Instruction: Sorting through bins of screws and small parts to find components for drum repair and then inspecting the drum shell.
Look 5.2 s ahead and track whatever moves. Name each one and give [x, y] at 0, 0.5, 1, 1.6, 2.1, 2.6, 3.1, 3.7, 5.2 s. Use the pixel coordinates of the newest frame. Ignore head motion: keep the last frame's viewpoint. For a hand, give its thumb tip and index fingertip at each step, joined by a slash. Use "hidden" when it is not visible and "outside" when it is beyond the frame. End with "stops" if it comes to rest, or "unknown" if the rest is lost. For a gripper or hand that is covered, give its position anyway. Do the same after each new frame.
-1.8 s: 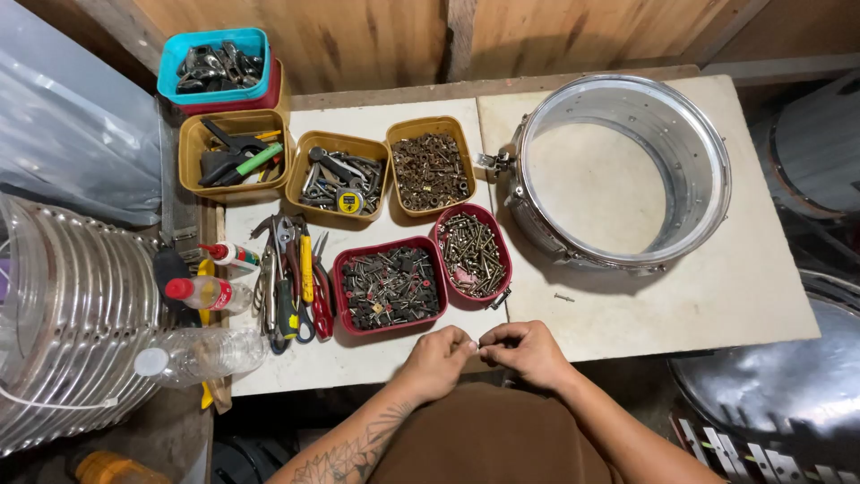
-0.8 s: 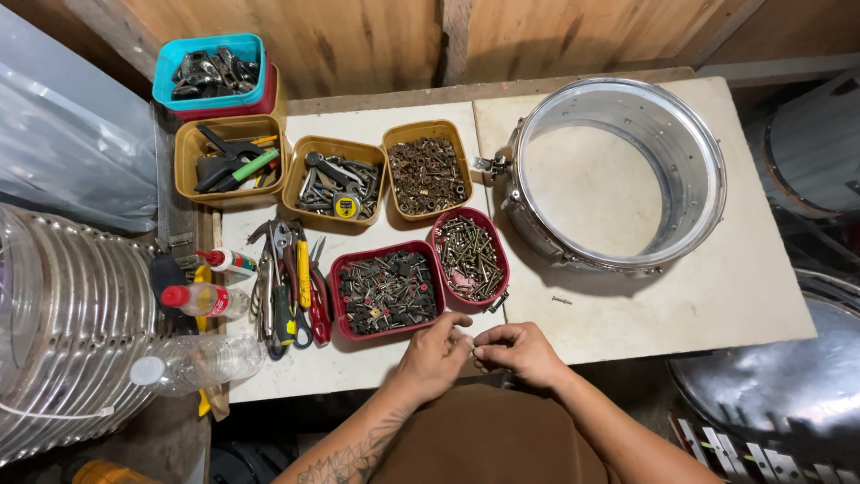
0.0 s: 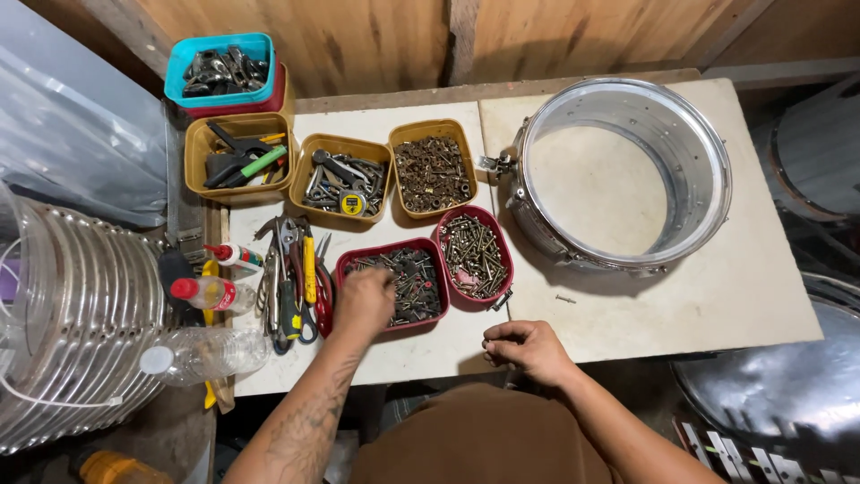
silver threaded screw: [486, 344] [494, 344] [486, 331] [481, 307] [484, 308] [483, 310] [483, 310] [476, 302] [485, 320]
small metal lug nut: hidden hidden [374, 280] [447, 296] [474, 305] [474, 309] [473, 309] [463, 301] [474, 321]
left hand: [393, 291]/[396, 281] [390, 298]/[395, 288] [383, 287]/[380, 279] [450, 307]/[445, 292] [471, 307]/[469, 299] [470, 310]/[474, 303] [469, 314]/[469, 304] [462, 303]/[456, 294] [481, 330]/[469, 303]
right hand: [487, 349]/[486, 337] [493, 351]/[492, 338] [489, 334]/[487, 323] [487, 309]/[486, 298] [490, 316]/[495, 294] [489, 312]/[492, 294] [494, 310]/[486, 297] [498, 324]/[482, 294] [494, 321]/[495, 317]

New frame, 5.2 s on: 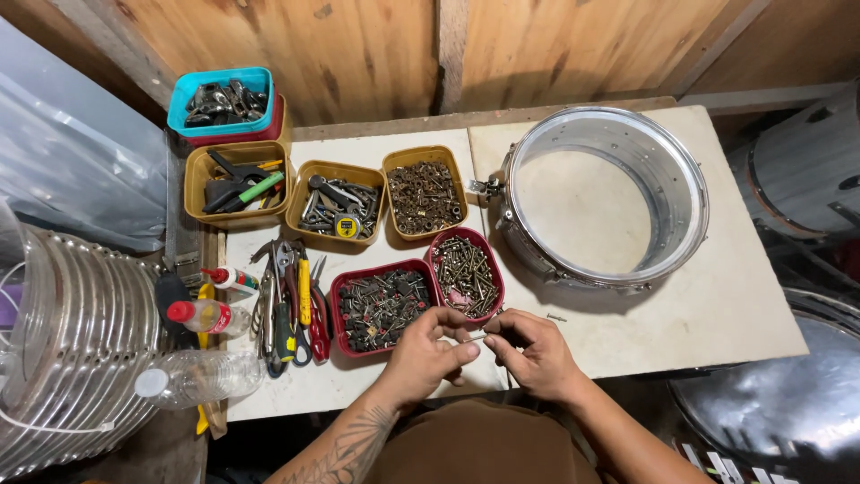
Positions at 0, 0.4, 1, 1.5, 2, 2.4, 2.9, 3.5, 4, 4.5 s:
left hand: [475, 347]/[463, 321] [473, 349]/[465, 331] [469, 345]/[470, 349] [465, 337]/[464, 345] [462, 333]/[462, 342] [463, 331]/[464, 339] [473, 341]/[474, 334] [475, 343]/[466, 328] [470, 330]/[467, 352] [474, 333]/[472, 347]
right hand: [486, 338]/[487, 334] [485, 339]/[487, 334] [484, 338]/[494, 359] [497, 358]/[473, 324] [502, 351]/[475, 340] [498, 347]/[483, 343] [485, 336]/[489, 342] stops

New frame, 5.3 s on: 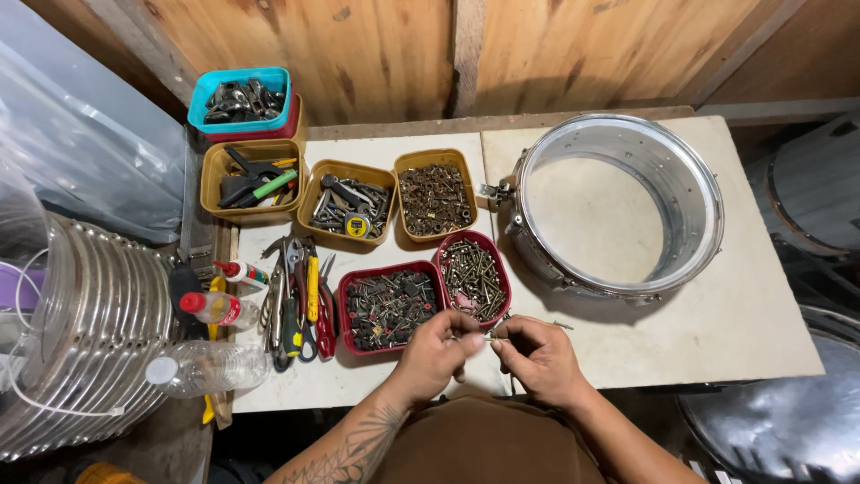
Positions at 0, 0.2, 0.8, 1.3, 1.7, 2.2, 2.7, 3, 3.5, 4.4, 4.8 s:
silver threaded screw: [490, 339] [489, 341] [489, 348] [495, 348] [507, 354] [519, 346] [521, 350] [523, 352] [523, 349] [533, 351] [531, 354]
small metal lug nut: [480, 337] [478, 340] [481, 349] [486, 348] [499, 353] [506, 342] [515, 351] [512, 349] [516, 349] stops
left hand: [482, 344]/[477, 333] [481, 351]/[476, 330] [487, 349]/[482, 357] [496, 352]/[495, 345] [515, 359]/[513, 349] [511, 342]/[507, 347] [529, 357]/[524, 347] [520, 348]/[514, 351] [529, 354]/[523, 348] stops
right hand: [493, 341]/[495, 340] [493, 342]/[494, 342] [492, 348]/[495, 350] [508, 341]/[513, 360] [518, 345]/[520, 365] [528, 347]/[525, 347] [530, 344]/[529, 362] [527, 356]/[528, 355] [530, 345]/[533, 370] [536, 352]/[538, 347] [530, 359]/[542, 356]

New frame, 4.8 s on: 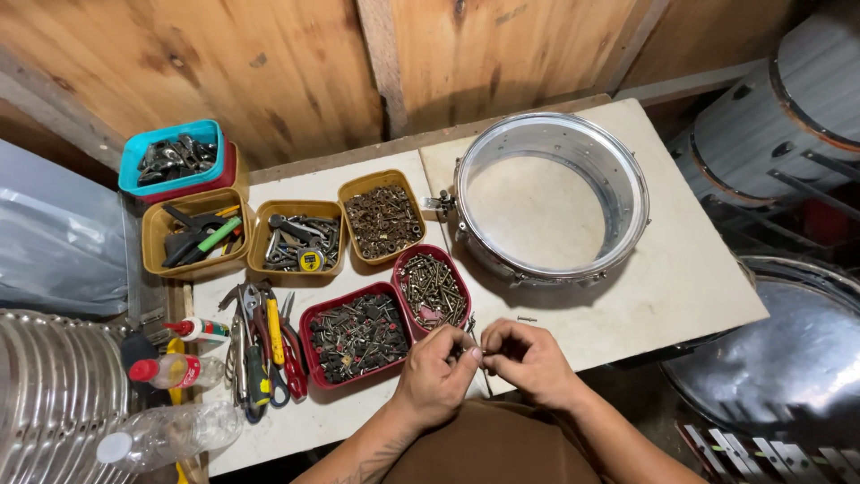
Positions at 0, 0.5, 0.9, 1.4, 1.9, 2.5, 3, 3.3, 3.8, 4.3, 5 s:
left hand: [476, 351]/[470, 350] [473, 350]/[469, 349] [474, 354]/[469, 350] [479, 360]/[475, 349] [475, 352]/[465, 364] [487, 365]/[476, 355] stops
right hand: [483, 359]/[494, 354] [486, 362]/[481, 351] [483, 356]/[482, 361] [489, 354]/[487, 366] [482, 360]/[483, 361] [488, 361]/[481, 355] [494, 363]/[496, 358] [491, 361]/[491, 365] [492, 362]/[494, 363] [493, 354]/[494, 374] [490, 366]/[485, 362]

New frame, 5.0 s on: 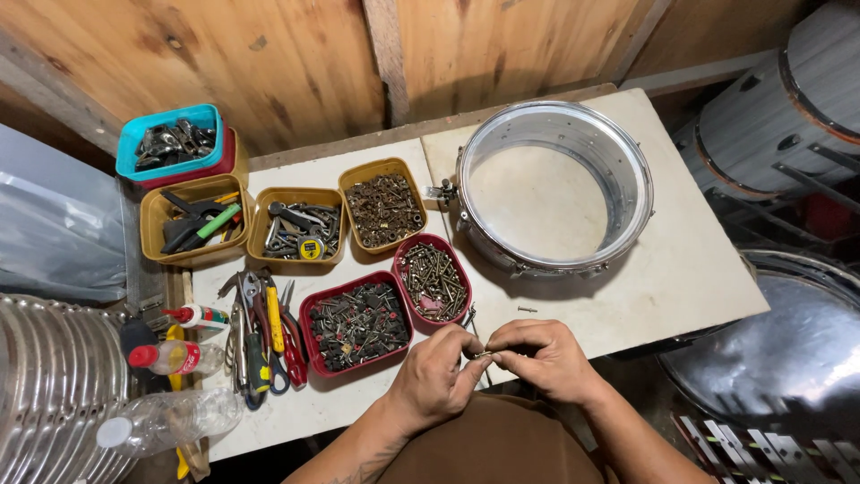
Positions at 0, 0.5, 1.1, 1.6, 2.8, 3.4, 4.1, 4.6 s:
silver threaded screw: [486, 354] [490, 350] [511, 346] [524, 310] hidden [537, 292] stops
silver threaded screw: [527, 309] [527, 309] [527, 309] [527, 309] [531, 302] [478, 347] [474, 346] [471, 347]
small metal lug nut: [477, 356] [482, 350] [451, 326] [433, 342] [424, 352] [464, 350] stops
left hand: [487, 358]/[477, 349] [485, 354]/[481, 352] [449, 320]/[457, 342] [449, 339]/[444, 345] [449, 348]/[443, 354] [469, 348]/[464, 355] [462, 348]/[462, 351] [461, 350]/[462, 356]
right hand: [491, 356]/[486, 351] [495, 354]/[493, 353] [519, 346]/[515, 340] [532, 314]/[532, 302] [539, 313]/[537, 315] [477, 353]/[478, 346] [492, 335]/[475, 352] [481, 343]/[485, 356]

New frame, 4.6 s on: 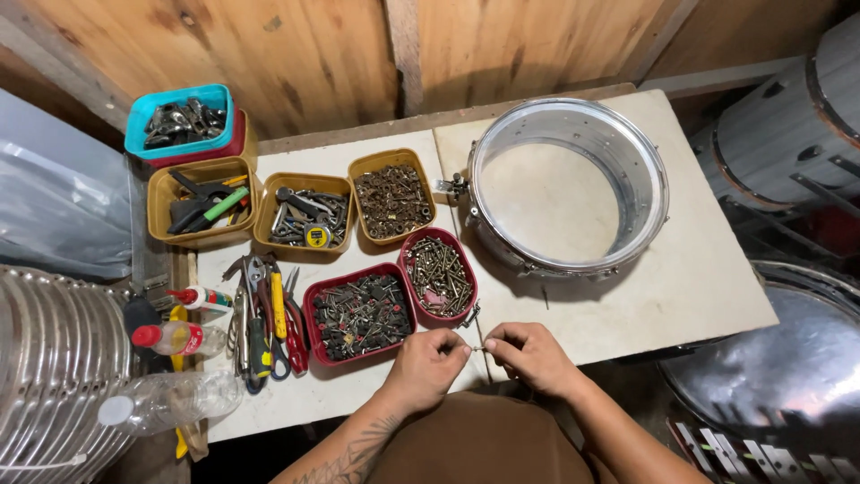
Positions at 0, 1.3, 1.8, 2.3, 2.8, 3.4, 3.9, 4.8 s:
right hand: [486, 343]/[489, 356] [480, 340]/[502, 368] [487, 355]/[481, 349] [484, 351]/[481, 347] [484, 346]/[479, 358] [474, 356]/[482, 354] [478, 349]/[484, 358] [478, 358]/[482, 357]

